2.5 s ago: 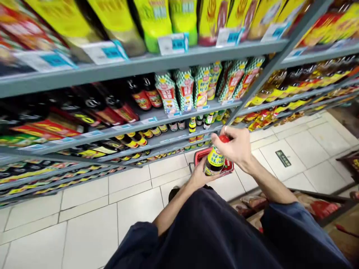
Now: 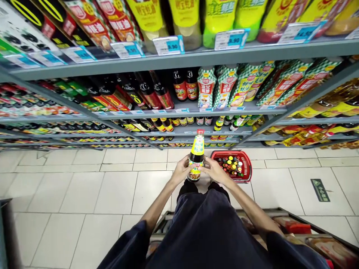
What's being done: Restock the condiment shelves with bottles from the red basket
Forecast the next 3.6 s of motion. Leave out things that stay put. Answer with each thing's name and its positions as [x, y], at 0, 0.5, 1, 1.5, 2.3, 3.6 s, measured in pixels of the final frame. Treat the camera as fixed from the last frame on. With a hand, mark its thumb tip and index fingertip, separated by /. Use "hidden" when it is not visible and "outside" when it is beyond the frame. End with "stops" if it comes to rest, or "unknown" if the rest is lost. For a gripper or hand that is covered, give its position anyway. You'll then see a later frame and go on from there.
oyster sauce bottle with red cap and yellow label: [196, 158] [182, 131] [182, 123] [183, 122] stops
left hand: [197, 165]/[196, 155] [177, 135]/[178, 127] [178, 131]/[180, 122] [178, 131]/[180, 122] [180, 127]/[180, 121] [183, 133]/[184, 133]
right hand: [198, 169]/[196, 157] [179, 136]/[182, 132] [179, 132]/[182, 123] [180, 130]/[182, 122] [179, 129]/[182, 121] [190, 132]/[190, 133]

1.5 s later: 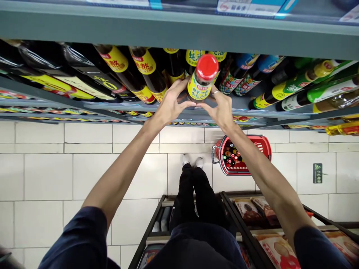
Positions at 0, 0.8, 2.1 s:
oyster sauce bottle with red cap and yellow label: [201, 81] [195, 75] [194, 78]
left hand: [194, 107]/[195, 80] [194, 95]/[191, 80] [194, 110]/[196, 109]
right hand: [196, 105]/[201, 81] [190, 100]/[196, 80] [211, 109]/[208, 111]

